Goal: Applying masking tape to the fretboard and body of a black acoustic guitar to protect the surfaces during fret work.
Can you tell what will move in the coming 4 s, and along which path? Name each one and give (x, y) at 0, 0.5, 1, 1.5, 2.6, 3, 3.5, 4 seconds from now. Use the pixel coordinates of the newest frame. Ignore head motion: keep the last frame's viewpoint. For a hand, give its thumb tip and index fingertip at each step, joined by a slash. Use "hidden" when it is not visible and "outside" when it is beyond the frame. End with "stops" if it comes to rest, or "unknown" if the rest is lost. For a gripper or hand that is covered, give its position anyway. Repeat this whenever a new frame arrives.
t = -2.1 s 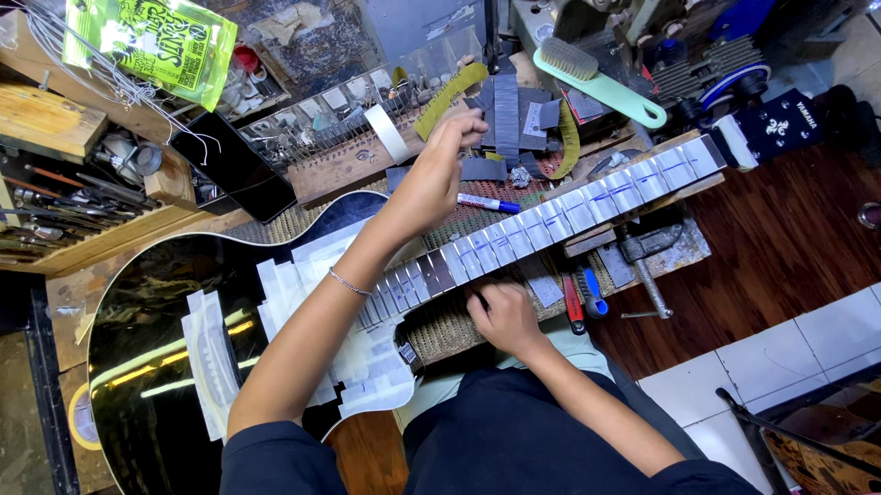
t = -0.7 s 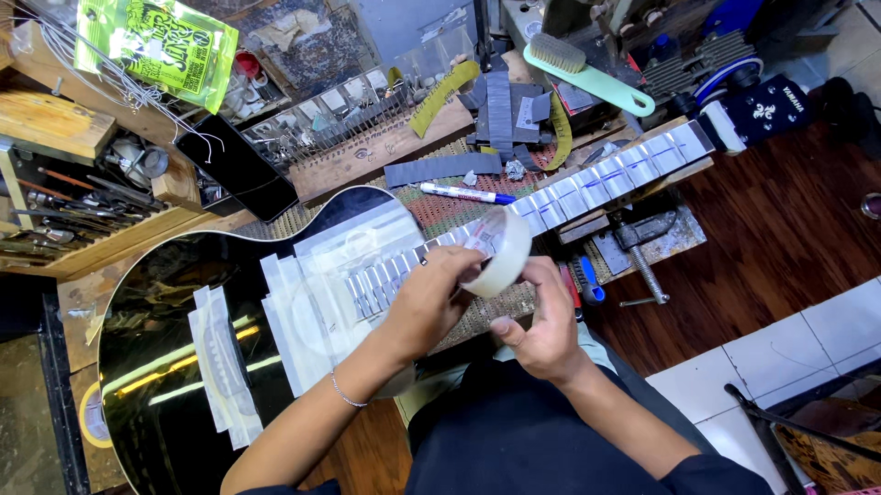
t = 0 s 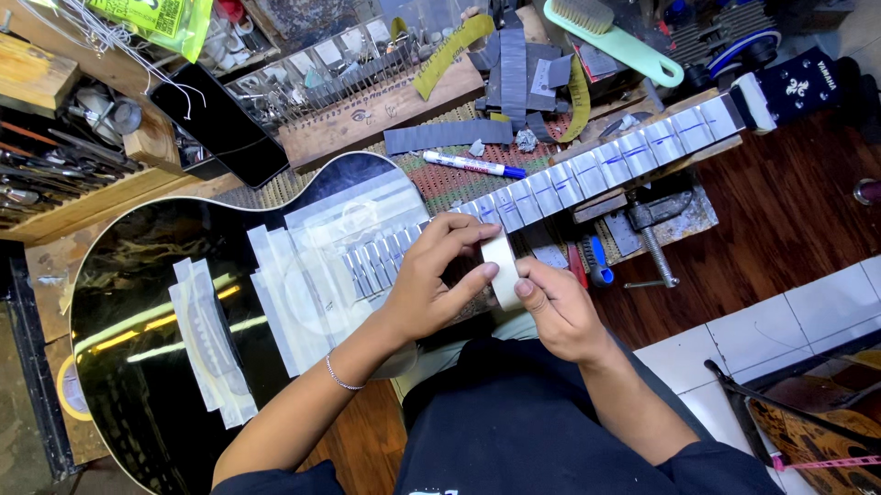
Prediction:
roll of white masking tape: (501, 271) (508, 283) (516, 262) (521, 252) (521, 258) (502, 275) (474, 301) (461, 312)
left hand: (492, 266)/(495, 226) (488, 251)/(491, 237) (496, 274)/(495, 241) (494, 267)/(491, 242) (485, 242)/(485, 233) (486, 263)/(483, 263) (422, 213)/(417, 217) (416, 212)/(411, 216)
right hand: (515, 275)/(494, 295) (551, 275)/(491, 278) (506, 307)/(509, 305) (515, 293)/(501, 291) (513, 302)/(507, 298) (496, 323)/(491, 315) (465, 319)/(466, 339) (456, 317)/(453, 343)

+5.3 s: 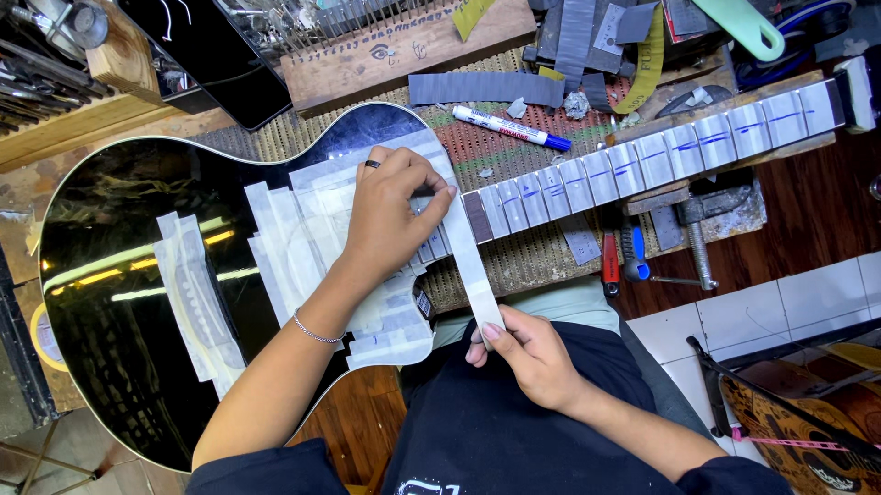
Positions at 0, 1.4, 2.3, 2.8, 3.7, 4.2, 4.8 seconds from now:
left hand: (451, 188)/(442, 200) (468, 189)/(458, 193) (469, 188)/(459, 192) (471, 188)/(460, 193) (470, 187)/(459, 194) (475, 192)/(461, 191) (476, 187)/(466, 192)
right hand: (485, 327)/(472, 344) (503, 317)/(486, 338) (505, 320)/(489, 340) (504, 319)/(488, 340) (507, 319)/(489, 340) (508, 312)/(486, 333) (517, 313)/(493, 336)

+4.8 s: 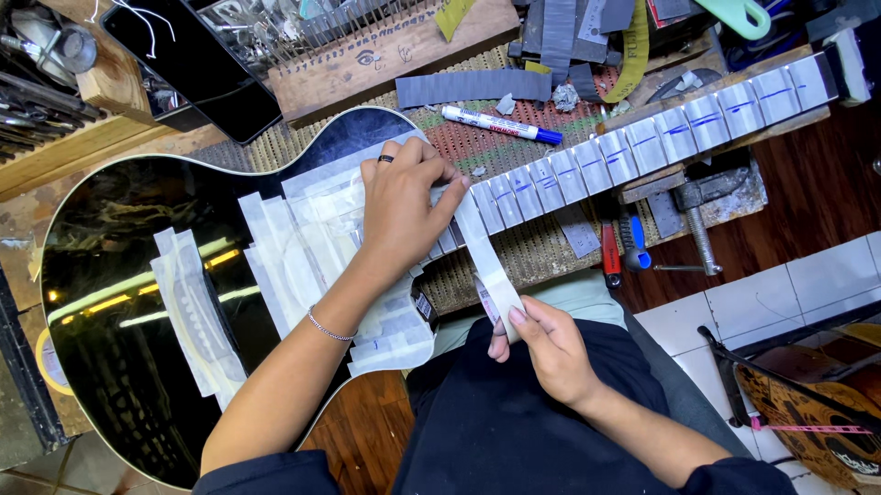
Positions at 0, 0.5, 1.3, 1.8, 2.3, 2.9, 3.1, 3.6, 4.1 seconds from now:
left hand: (466, 183)/(456, 188) (466, 175)/(461, 185) (459, 165)/(448, 182) (463, 172)/(447, 183) stops

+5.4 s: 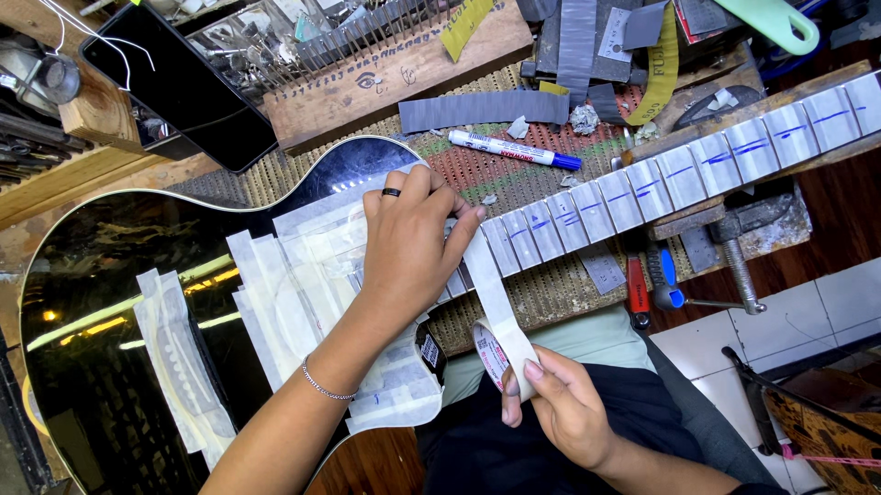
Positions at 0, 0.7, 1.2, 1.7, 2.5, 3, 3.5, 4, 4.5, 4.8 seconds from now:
roll of white masking tape: (505, 357) (508, 353) (513, 343) (520, 348) (529, 353) (537, 357) (545, 365) (541, 352) (547, 348) (547, 348)
left hand: (481, 210)/(459, 221) (482, 209)/(460, 220) (485, 208)/(459, 217) (479, 212)/(464, 221) (477, 255)/(479, 244) (491, 293)/(492, 280) (493, 302)/(494, 290) (491, 304)/(504, 286) (487, 356)/(504, 333) (525, 426)/(535, 387)
right hand: (532, 363)/(506, 390) (533, 360)/(508, 387) (517, 346)/(503, 367) (519, 351)/(494, 338) (519, 347)/(504, 353) (526, 350)/(512, 361) (538, 357)/(520, 372) (536, 359)/(532, 368) (745, 263)/(729, 267) (779, 188)/(765, 208)

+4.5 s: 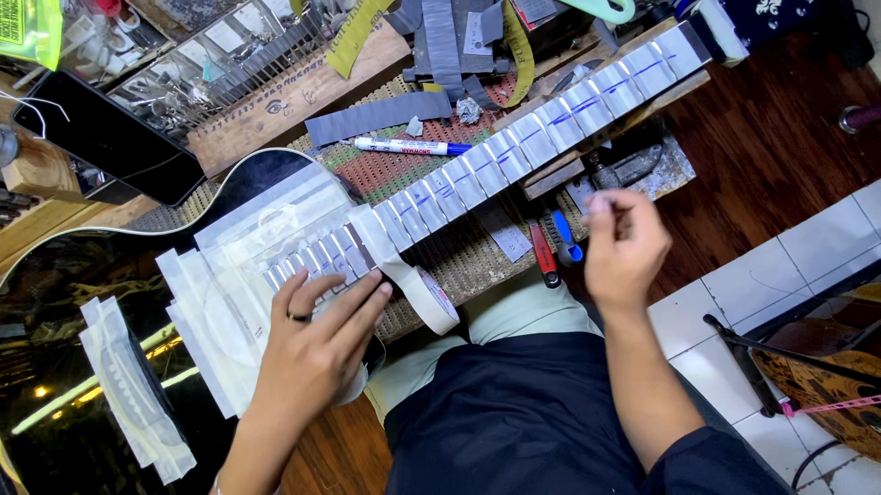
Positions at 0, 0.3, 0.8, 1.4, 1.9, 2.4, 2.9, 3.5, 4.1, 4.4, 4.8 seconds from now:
roll of white masking tape: (431, 300) (431, 300) (425, 319) (415, 331) (414, 331) (412, 330) (411, 332) (416, 330) (411, 320) (416, 321) (417, 315)
small flat metal blade: hidden hidden (589, 197) (388, 271) (379, 282) (364, 289) (375, 287) (415, 271) (435, 258) stops
left hand: (379, 316)/(390, 293) (425, 375)/(425, 336) (440, 341)/(423, 303) (434, 351)/(421, 312) (435, 351)/(419, 311) (434, 351)/(421, 310) (433, 353)/(420, 312) (442, 356)/(442, 322) (430, 354)/(419, 330) (447, 355)/(438, 343) (438, 352)/(433, 328)
right hand: (597, 202)/(588, 209) (617, 136)/(615, 155) (606, 198)/(612, 196) (419, 271)/(400, 269) (408, 278)/(393, 275) (398, 284)/(380, 282) (406, 282)/(388, 282) (448, 274)/(431, 268) (458, 274)/(454, 258) (444, 322)/(437, 304) (448, 352)/(436, 351)

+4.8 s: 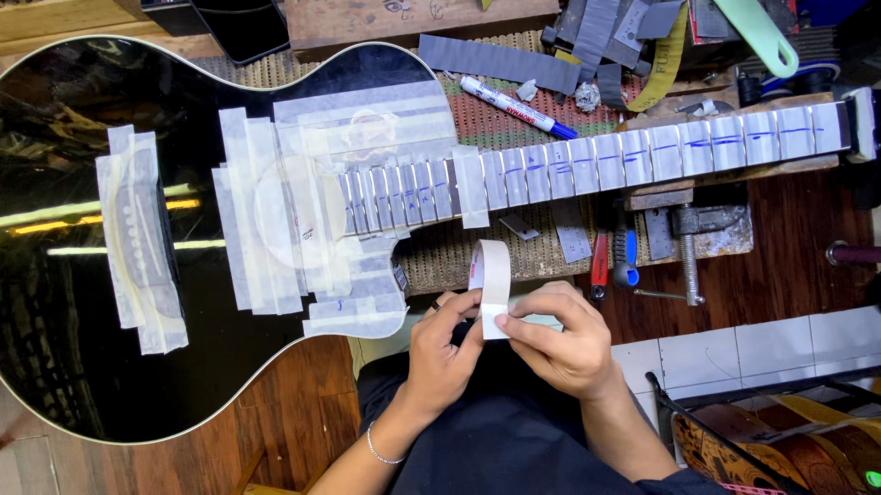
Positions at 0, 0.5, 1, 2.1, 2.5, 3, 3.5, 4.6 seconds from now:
roll of white masking tape: (490, 278) (491, 280) (489, 276) (500, 284) (501, 292) (603, 207) (571, 105) (576, 94)
left hand: (489, 321)/(488, 296) (484, 298)/(482, 282) (489, 301)/(485, 283) (512, 323)/(508, 302) (507, 319)/(510, 313) (482, 361)/(465, 293) (421, 213)/(427, 187) (474, 124)/(462, 141)
right hand: (508, 325)/(499, 320) (503, 312)/(498, 313) (500, 311)/(496, 307) (515, 299)/(520, 287) (517, 305)/(526, 279) (572, 270)/(614, 225) (569, 106)/(575, 67) (474, 186)/(481, 128)

